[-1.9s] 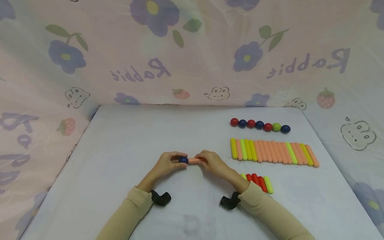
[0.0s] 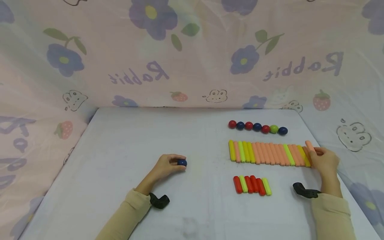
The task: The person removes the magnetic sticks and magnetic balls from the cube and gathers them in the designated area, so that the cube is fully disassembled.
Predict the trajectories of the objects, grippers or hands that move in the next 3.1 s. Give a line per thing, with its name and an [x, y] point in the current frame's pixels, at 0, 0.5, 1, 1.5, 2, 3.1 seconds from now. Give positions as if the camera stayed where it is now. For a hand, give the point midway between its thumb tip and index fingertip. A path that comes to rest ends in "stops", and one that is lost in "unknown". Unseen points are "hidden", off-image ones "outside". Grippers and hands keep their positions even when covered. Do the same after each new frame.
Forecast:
dark blue magnetic ball: [182, 163] [182, 162] [182, 162] [182, 162] [195, 151] [222, 124]
left hand: [187, 165] [187, 164] [187, 164] [187, 164] [200, 151] [226, 124]
right hand: [318, 151] [320, 154] [321, 155] [311, 153] [274, 155] [248, 164]

